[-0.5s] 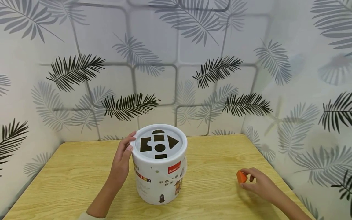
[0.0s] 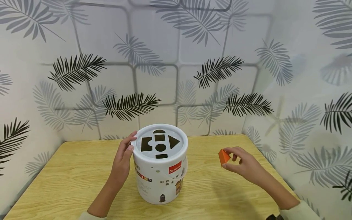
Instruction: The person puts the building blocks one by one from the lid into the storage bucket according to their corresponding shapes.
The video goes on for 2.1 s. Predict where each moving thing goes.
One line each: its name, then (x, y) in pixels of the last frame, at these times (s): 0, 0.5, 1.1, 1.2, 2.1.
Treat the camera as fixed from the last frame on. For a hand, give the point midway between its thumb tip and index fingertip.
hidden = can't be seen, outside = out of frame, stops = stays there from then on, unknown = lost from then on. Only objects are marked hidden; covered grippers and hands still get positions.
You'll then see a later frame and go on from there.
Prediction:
orange triangular block: (224, 157) (202, 138) (174, 138) (174, 137) hidden
right hand: (219, 153) (199, 138) (173, 137) stops

